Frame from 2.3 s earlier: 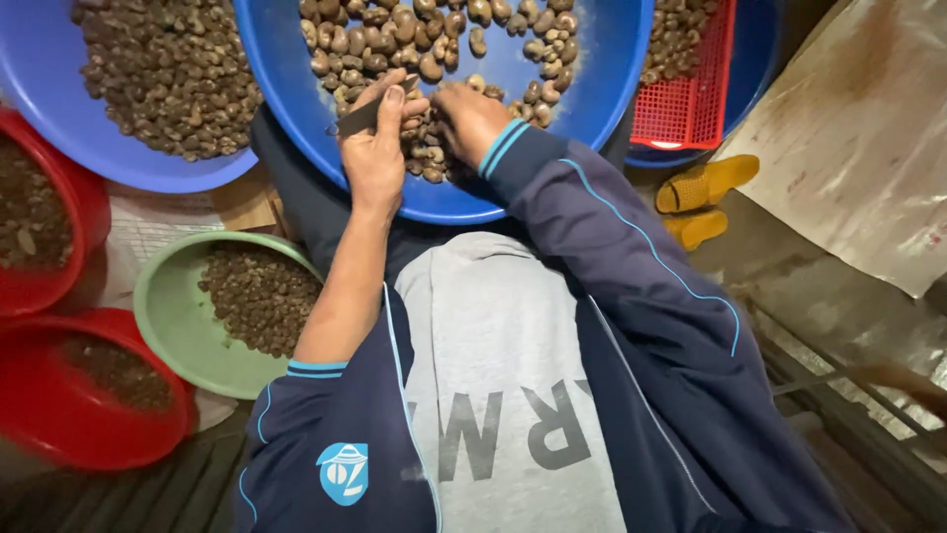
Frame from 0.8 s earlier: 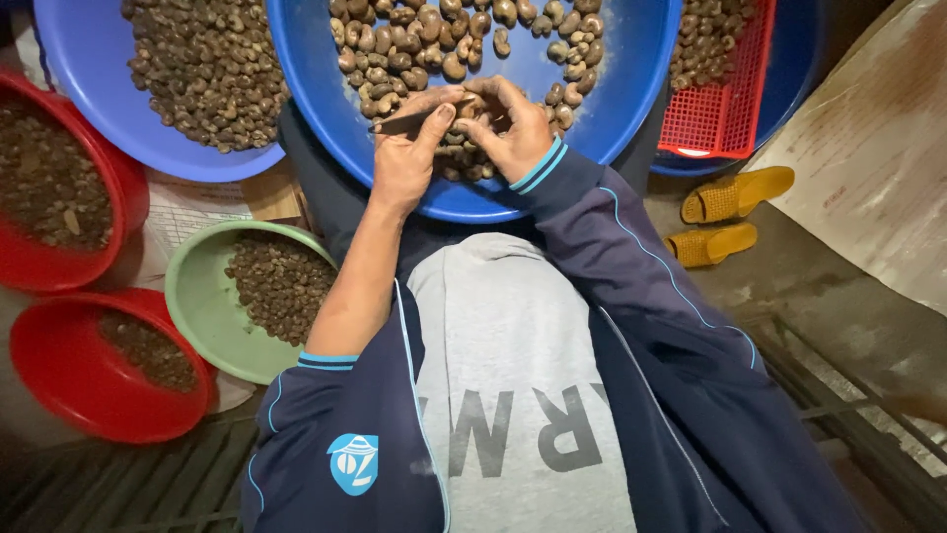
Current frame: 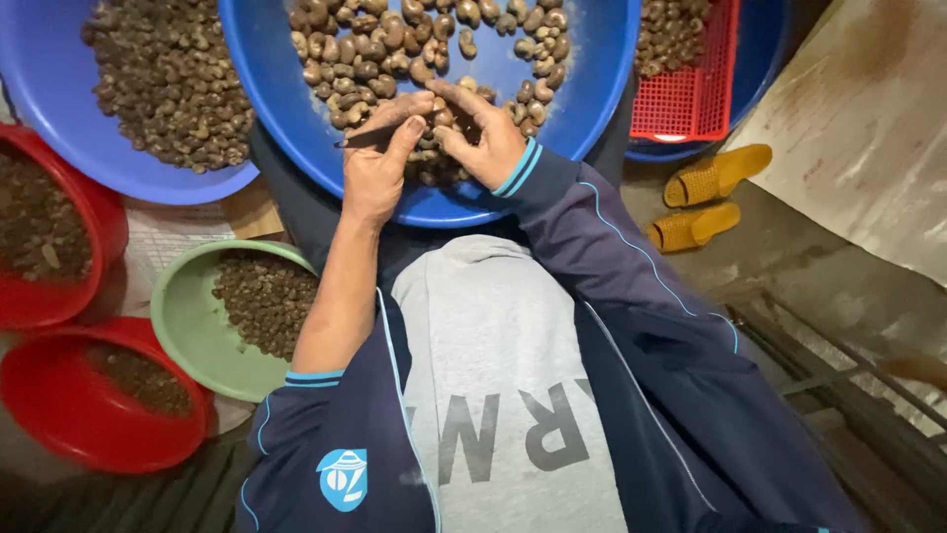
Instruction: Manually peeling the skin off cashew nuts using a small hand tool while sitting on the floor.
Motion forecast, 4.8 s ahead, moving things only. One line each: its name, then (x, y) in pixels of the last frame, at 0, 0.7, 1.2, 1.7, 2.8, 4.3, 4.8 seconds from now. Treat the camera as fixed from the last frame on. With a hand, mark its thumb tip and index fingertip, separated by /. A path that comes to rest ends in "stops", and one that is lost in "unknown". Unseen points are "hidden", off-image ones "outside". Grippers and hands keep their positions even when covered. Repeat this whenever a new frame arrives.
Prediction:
small dark peeling knife: (376, 136) (369, 132) (375, 134) (381, 138) (353, 121) (370, 137) (362, 131)
left hand: (421, 125)/(427, 106) (410, 117)/(417, 98) (418, 121)/(426, 107) (426, 128)/(435, 110) (384, 99)/(389, 80) (414, 120)/(422, 101) (403, 113)/(411, 97)
right hand: (444, 134)/(436, 88) (450, 130)/(442, 90) (450, 128)/(441, 94) (448, 127)/(442, 87) (693, 66)/(740, 33) (446, 114)/(436, 80) (441, 132)/(435, 87)

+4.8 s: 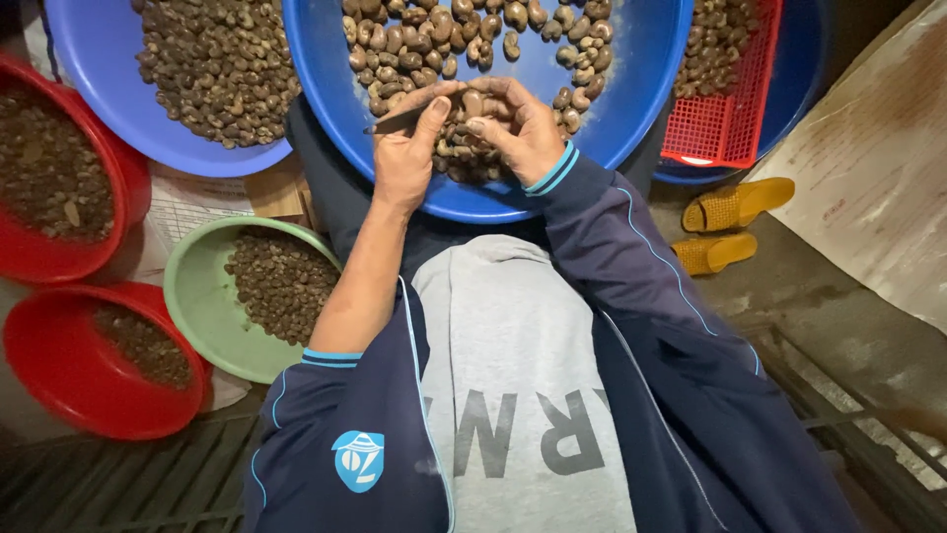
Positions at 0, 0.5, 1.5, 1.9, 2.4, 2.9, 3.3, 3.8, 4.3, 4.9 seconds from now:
small dark peeling knife: (402, 120) (404, 120) (408, 120) (414, 123) stops
left hand: (445, 106)/(454, 91) (448, 108)/(456, 91) (451, 109)/(461, 93) (461, 116)/(468, 99) stops

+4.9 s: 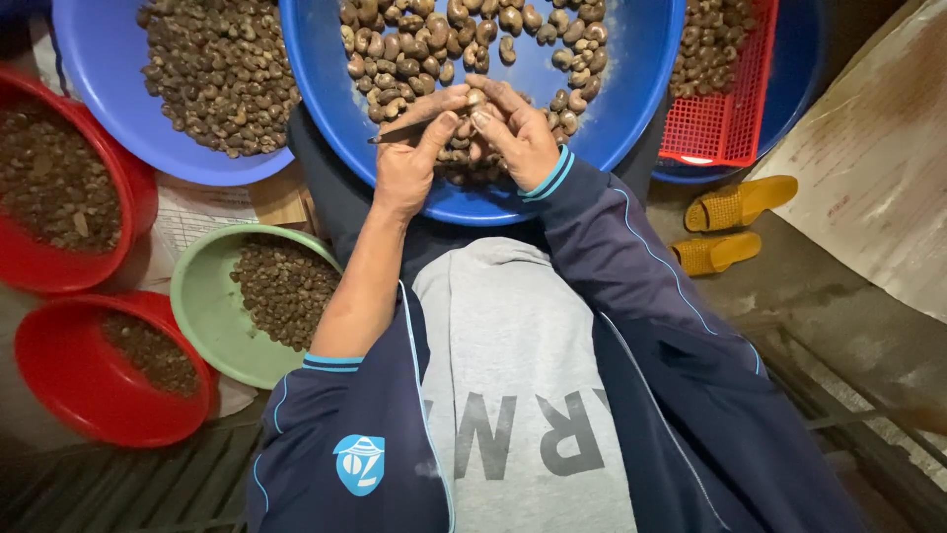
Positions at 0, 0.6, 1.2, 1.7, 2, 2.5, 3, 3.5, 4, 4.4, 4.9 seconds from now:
small dark peeling knife: (410, 132) (413, 131) (412, 129) (414, 128) (412, 129) (416, 131) (416, 132) (406, 122) (401, 109) (400, 116) (397, 119)
brown cashew nut: (476, 101) (479, 103) (478, 106) (479, 106) (477, 110) (479, 111) (485, 109) (709, 78) hidden hidden hidden
left hand: (452, 119)/(461, 101) (457, 123)/(467, 110) (455, 120)/(465, 104) (457, 121)/(466, 105) (454, 120)/(463, 104) (460, 119)/(468, 106) (460, 119)/(468, 106) (440, 111)/(448, 95) (441, 95)/(447, 81) (434, 104)/(439, 82) (430, 102)/(438, 83)
right hand: (478, 122)/(469, 79) (480, 121)/(470, 82) (479, 124)/(471, 85) (481, 124)/(472, 86) (479, 127)/(471, 87) (483, 121)/(475, 87) (487, 120)/(478, 87) (694, 96)/(725, 55) (788, 93)/(826, 70) (551, 80)/(553, 40) (489, 134)/(483, 116)

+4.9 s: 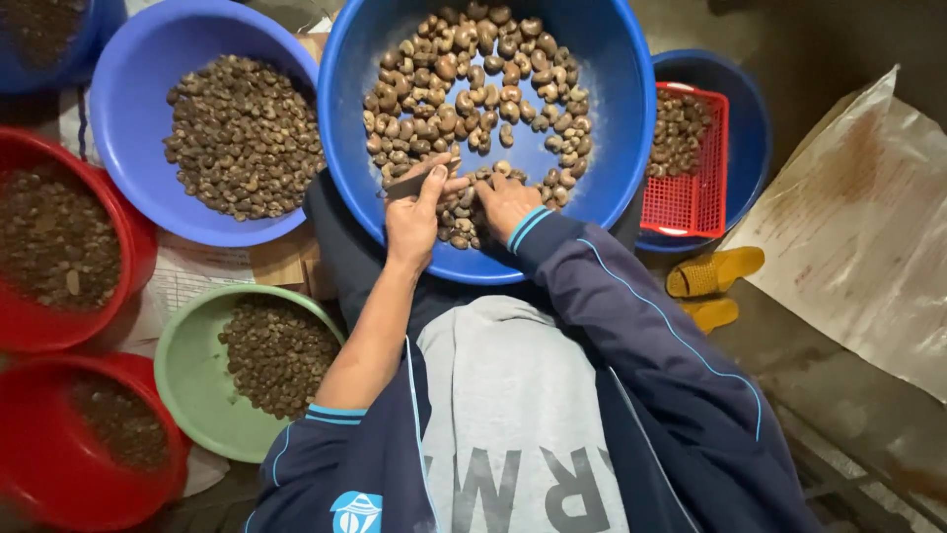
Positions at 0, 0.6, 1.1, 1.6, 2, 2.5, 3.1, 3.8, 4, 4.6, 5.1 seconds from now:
small dark peeling knife: (411, 185) (418, 182) (421, 186) (421, 187) (430, 193) (428, 192) (430, 196) (425, 195) (431, 195) (424, 193) (422, 191)
left hand: (441, 171)/(449, 157) (446, 173)/(451, 161) (450, 173)/(455, 161) (451, 175)/(456, 158) (465, 185)/(472, 167) (464, 184)/(472, 172) (466, 190)/(475, 179) (462, 184)/(469, 168) (468, 190)/(475, 175) (460, 185)/(466, 172) (459, 181)/(465, 167)
right hand: (486, 200)/(481, 185) (480, 212)/(483, 194) (474, 216)/(476, 196) (489, 170)/(480, 158) (486, 180)/(480, 154) (480, 189)/(478, 160) (479, 191)/(481, 162) (478, 195)/(483, 164) (476, 195)/(484, 165) (474, 197)/(489, 172) (482, 192)/(492, 171)

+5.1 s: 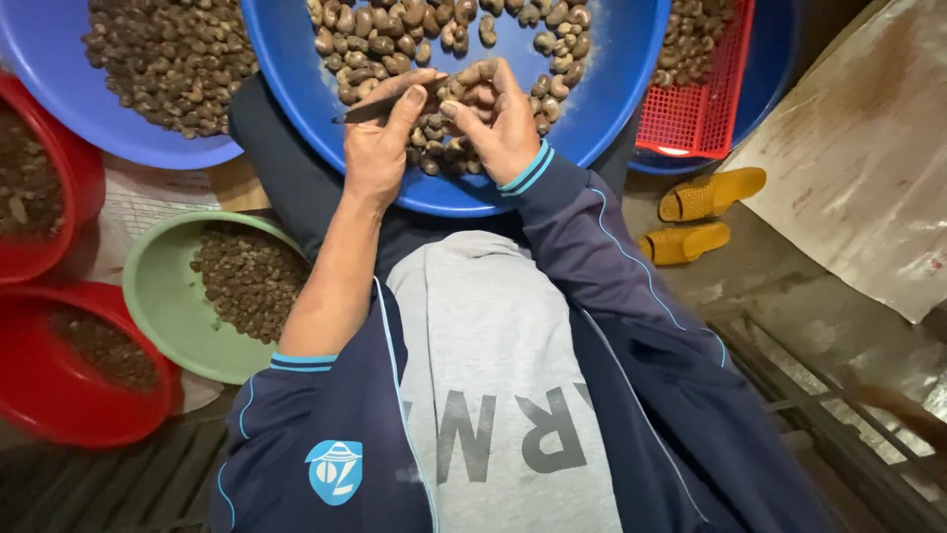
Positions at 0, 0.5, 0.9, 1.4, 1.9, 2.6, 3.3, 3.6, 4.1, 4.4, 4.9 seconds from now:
small dark peeling knife: (374, 110) (386, 117) (383, 116) (381, 113) (366, 107) (344, 127) (393, 130) (402, 133) (409, 122) (410, 107) (397, 94)
brown cashew nut: (448, 92) (458, 90) (458, 85) (575, 44) hidden hidden hidden hidden hidden hidden hidden
left hand: (420, 97)/(428, 78) (431, 106)/(441, 87) (427, 101)/(432, 80) (421, 98)/(427, 77) (402, 89)/(411, 69) (374, 94)/(373, 71) (438, 118)/(447, 96) (446, 125)/(457, 100) (457, 111)/(467, 88) (454, 102)/(466, 82) (444, 92)/(457, 72)
right hand: (452, 110)/(463, 82) (466, 93)/(470, 77) (465, 101)/(464, 69) (571, 64)/(595, 31) (736, 77)/(777, 56) (433, 37)/(412, 3) (459, 112)/(458, 69) (462, 118)/(465, 72) (466, 122)/(474, 76) (465, 110)/(477, 70) (457, 106)/(474, 60)

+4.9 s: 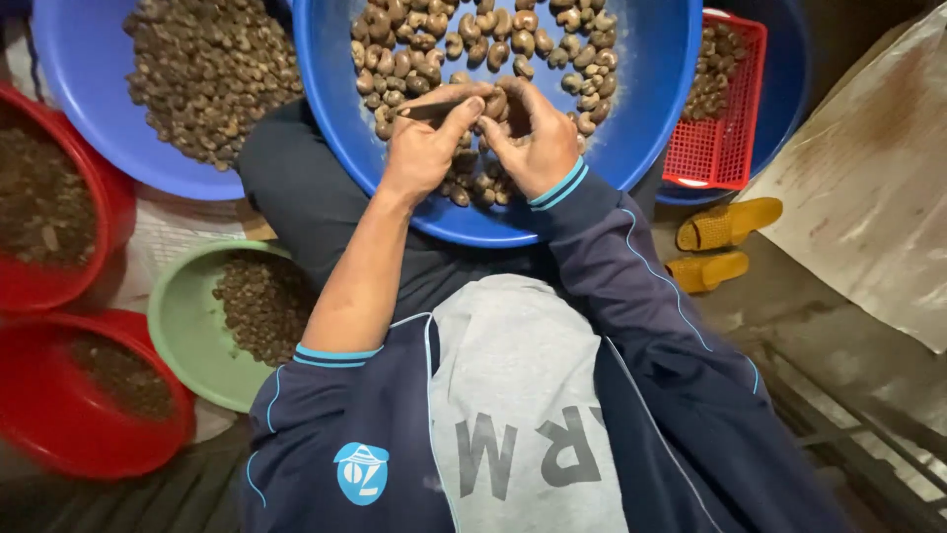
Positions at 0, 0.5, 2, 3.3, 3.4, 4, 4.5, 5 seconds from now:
small dark peeling knife: (434, 110) (393, 95) (415, 111) (415, 113) (417, 113) (413, 112) stops
brown cashew nut: (496, 104) (723, 87) hidden hidden hidden hidden hidden hidden
left hand: (477, 108)/(488, 91) (436, 82)/(439, 63) (459, 109)/(471, 91) (455, 106)/(463, 87) (460, 112)/(469, 99) (457, 108)/(465, 91) (453, 102)/(462, 82) (453, 102)/(463, 82)
right hand: (486, 123)/(504, 81) (702, 93)/(740, 55) (482, 111)/(484, 75) (470, 125)/(485, 88) (467, 121)/(485, 87) (473, 120)/(474, 90) (495, 106)/(485, 73) (491, 112)/(491, 73)

